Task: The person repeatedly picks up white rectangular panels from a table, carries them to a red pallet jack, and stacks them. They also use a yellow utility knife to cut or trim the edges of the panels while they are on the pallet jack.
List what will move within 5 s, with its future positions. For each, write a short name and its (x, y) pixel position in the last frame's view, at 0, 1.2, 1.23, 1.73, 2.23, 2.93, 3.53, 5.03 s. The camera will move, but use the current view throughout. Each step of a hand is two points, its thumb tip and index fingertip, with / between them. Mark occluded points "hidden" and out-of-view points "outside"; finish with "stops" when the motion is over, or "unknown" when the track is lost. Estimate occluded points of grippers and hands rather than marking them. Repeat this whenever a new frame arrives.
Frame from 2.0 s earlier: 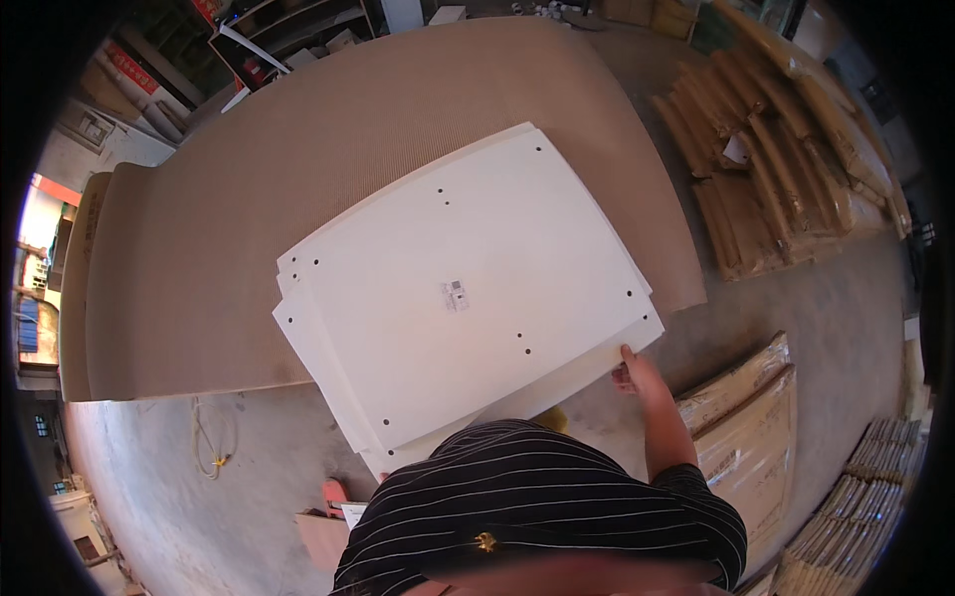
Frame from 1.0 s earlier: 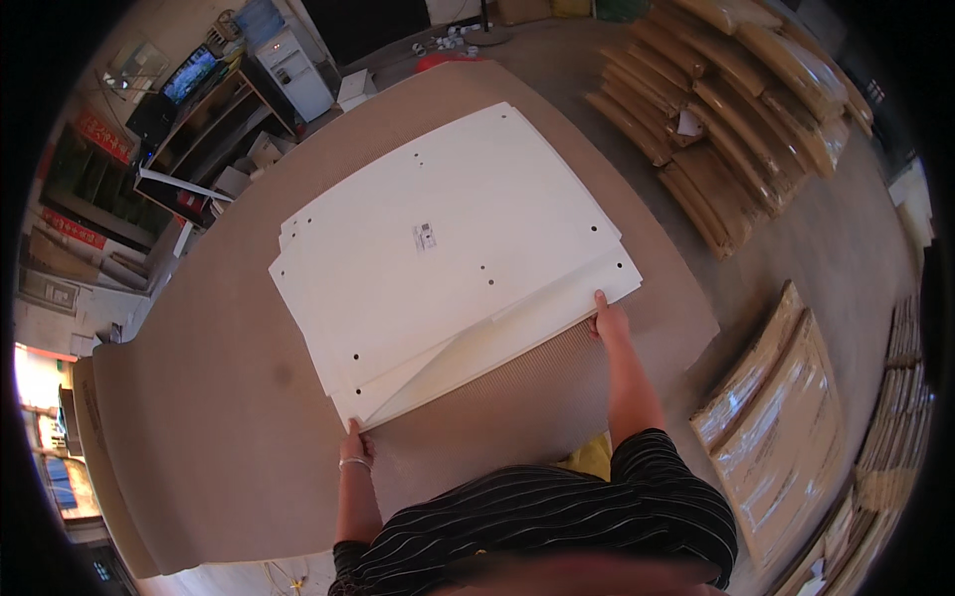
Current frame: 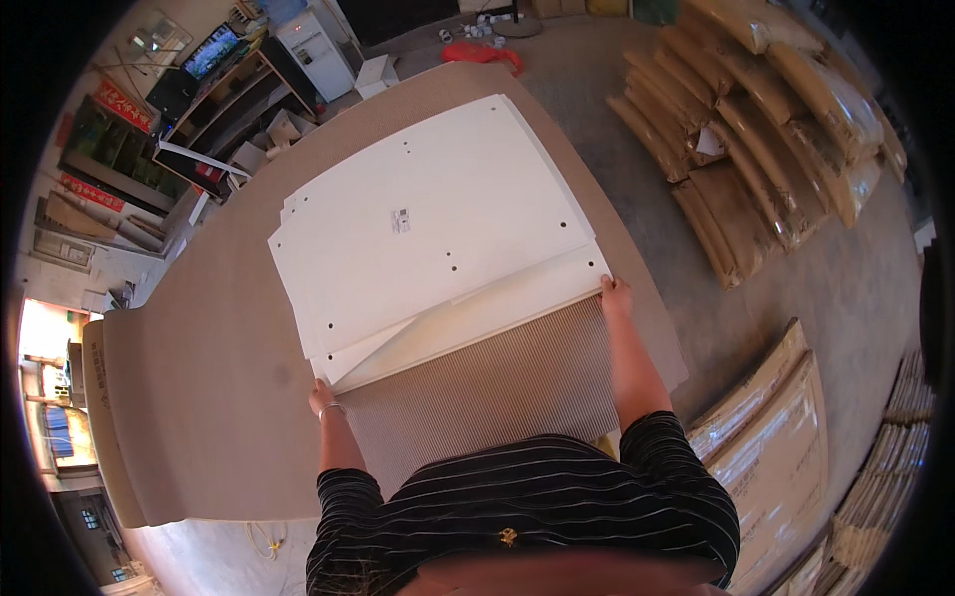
stack of wide white panels: (430, 241) (397, 290) (396, 291) (392, 286) (371, 331) (395, 287) (304, 338) (304, 338)
left hand: (316, 378)/(321, 387) (342, 386)/(342, 387) (340, 382)/(340, 384) (367, 357)/(370, 366) (392, 447)/(398, 450) (381, 359)/(385, 357) (468, 544)/(474, 541) outside
right hand: (603, 276)/(608, 282) (628, 246)/(630, 240) (623, 238)/(626, 232) (595, 215)/(595, 227) (584, 279)/(567, 280) (557, 261)/(540, 277) (375, 381)/(380, 400) (342, 547)/(343, 537)

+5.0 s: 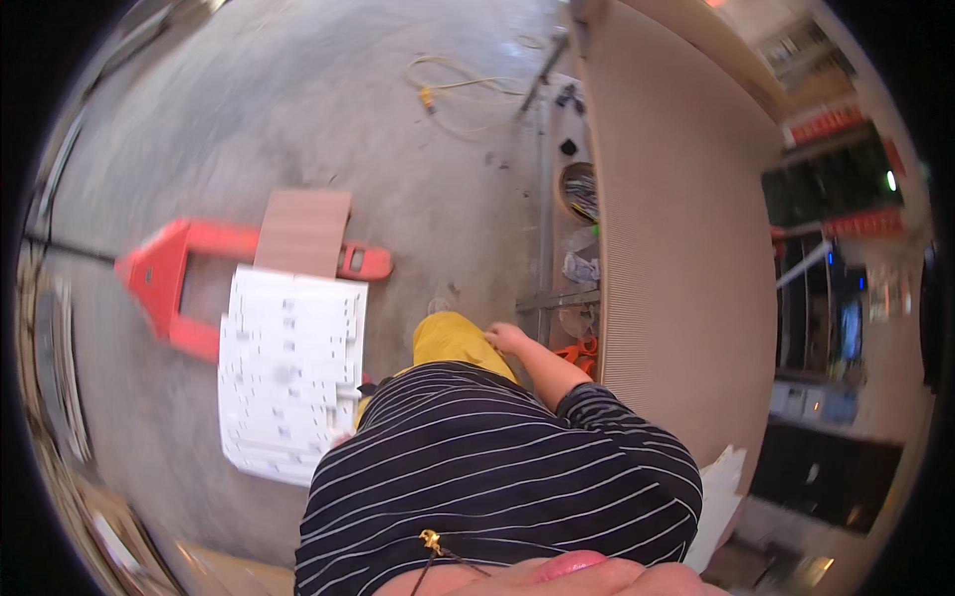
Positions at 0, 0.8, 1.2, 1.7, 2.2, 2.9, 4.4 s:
left hand: (349, 436)/(345, 436) (365, 251)/(363, 255) (404, 262)/(404, 262) (327, 395)/(333, 397) (399, 409)/(404, 409) (384, 378)/(386, 385) (321, 381)/(318, 400)
right hand: (482, 335)/(488, 336) (714, 344)/(717, 342) (839, 335)/(841, 332) (647, 32)/(648, 28) (330, 7)/(320, 7) (369, 259)/(373, 254) (328, 271)/(327, 258)

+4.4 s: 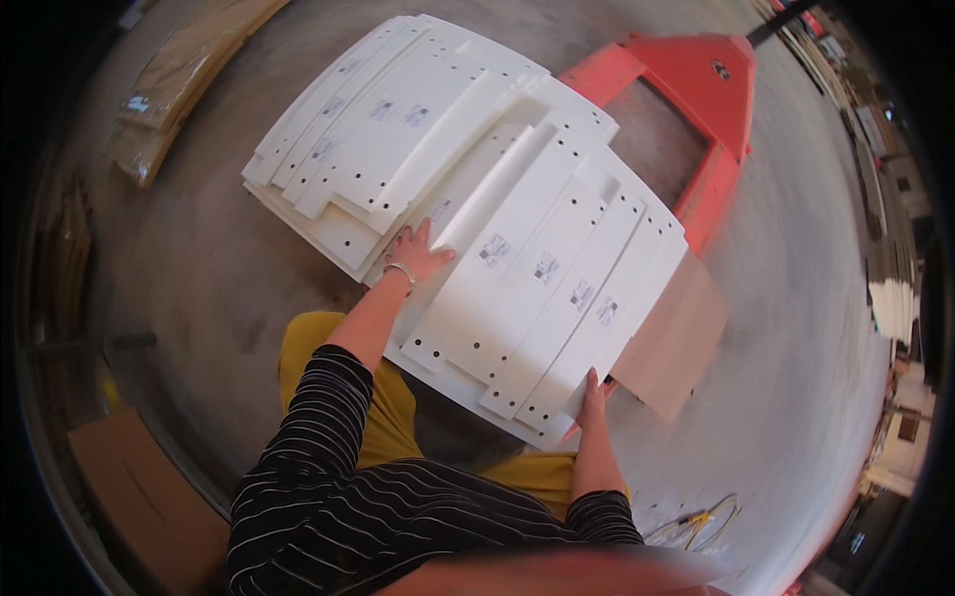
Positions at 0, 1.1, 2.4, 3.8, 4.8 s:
smaller stack of white panels and slats: (549, 283) (549, 289) (617, 314) (600, 279) (600, 279)
larger stack of white panels and slats: (380, 134) (380, 134) (380, 134) (380, 134) (375, 104)
left hand: (447, 258)/(422, 222) (443, 265)/(415, 260) (513, 297)/(512, 277) (276, 104)/(266, 112) (300, 114)/(298, 117)
right hand: (589, 371)/(601, 367) (596, 362)/(617, 359) (675, 344)/(681, 342) (509, 262)/(529, 263) (391, 219)/(437, 222)

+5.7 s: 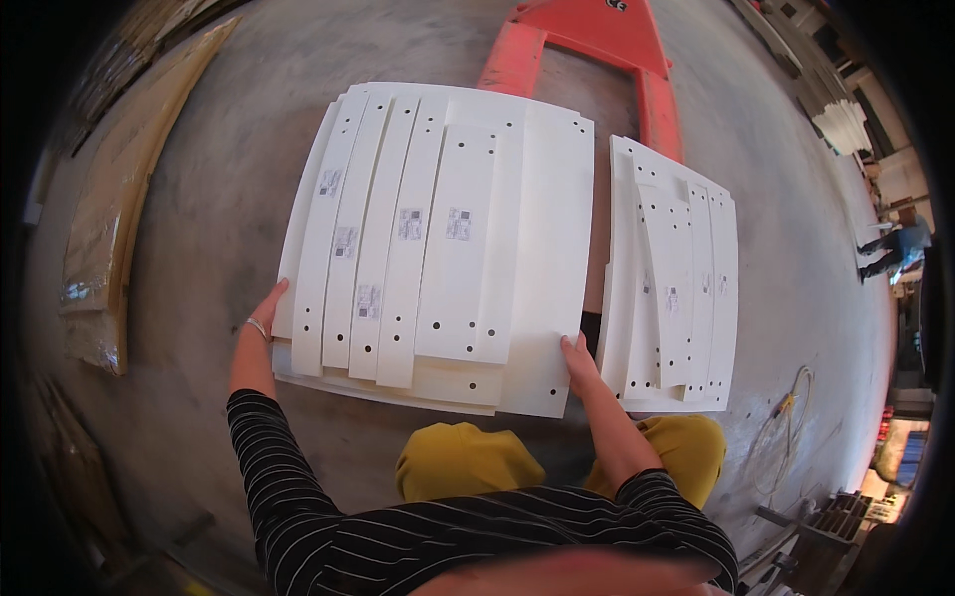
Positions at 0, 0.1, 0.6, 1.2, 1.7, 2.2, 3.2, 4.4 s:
larger stack of white panels and slats: (440, 246) (437, 246) (429, 246) (427, 247) (425, 249) (430, 228) stops
left hand: (285, 277)/(304, 288) (282, 278)/(302, 288) (277, 287)/(295, 296) (271, 291)/(287, 298) (269, 287)/(272, 292) (273, 290)/(253, 287) (480, 243)/(493, 213) (537, 348)/(540, 328)
right hand: (563, 336)/(568, 328) (557, 334)/(569, 320) (535, 318)/(549, 290) (512, 273)/(510, 240) (510, 242)/(509, 217) (543, 371)/(540, 364) (661, 432)/(663, 431) (718, 436)/(726, 441)

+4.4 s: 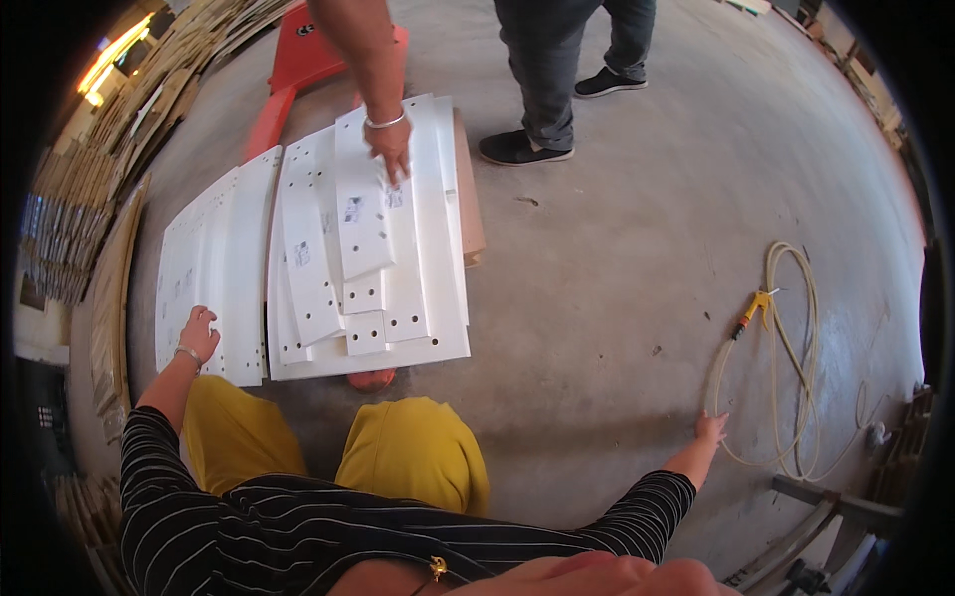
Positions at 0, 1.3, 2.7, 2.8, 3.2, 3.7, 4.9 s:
yellow air blow gun with hose: (757, 307) (633, 213) outside outside hidden outside (328, 200)
left hand: (215, 334)/(214, 320) (424, 459)/(455, 445) (168, 296)/(173, 273) (171, 304)/(176, 280) (180, 301)/(187, 284) (220, 304)/(232, 291) unknown
right hand: (701, 411)/(725, 414) (367, 309)/(415, 224) (156, 45)/(182, 18) (183, 6)/outside unknown

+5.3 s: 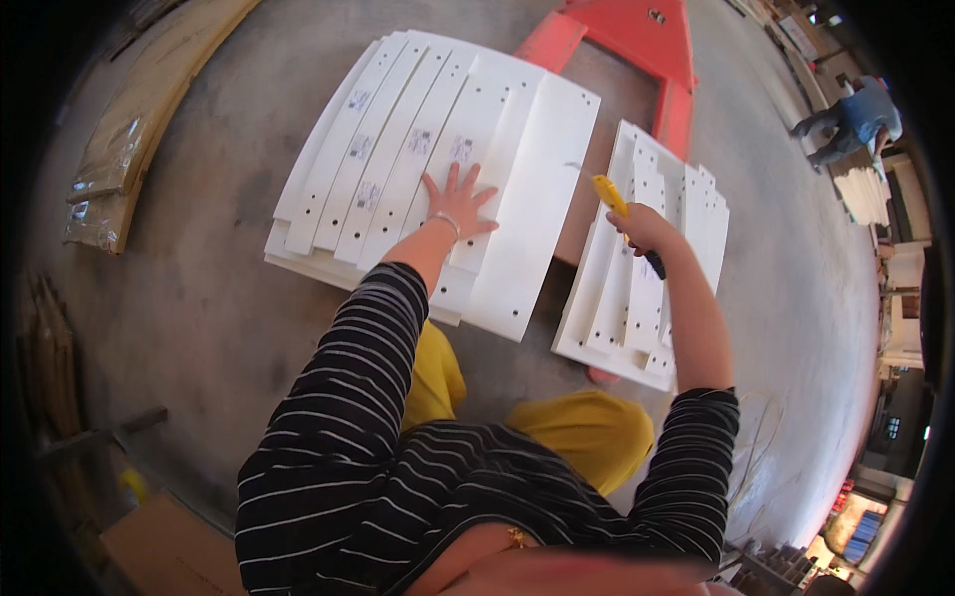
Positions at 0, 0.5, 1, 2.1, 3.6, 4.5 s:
larger stack of white panels and slats: (433, 171) (433, 171) (433, 171) (433, 171) (433, 171) (438, 145)
yellow air blow gun with hose: (613, 200) (608, 271) (641, 262) (657, 467) (629, 445) (629, 445)
left hand: (494, 224)/(492, 189) (489, 219)/(483, 183) (482, 202)/(476, 173) (444, 152)/(435, 126) (152, 109)/(156, 115) (456, 35)/(443, 42)
right hand: (609, 219)/(622, 234) (622, 282)/(633, 288) (645, 292)/(649, 295) (644, 472)/(664, 465) (265, 439)/(270, 448) (339, 348)/(329, 337)

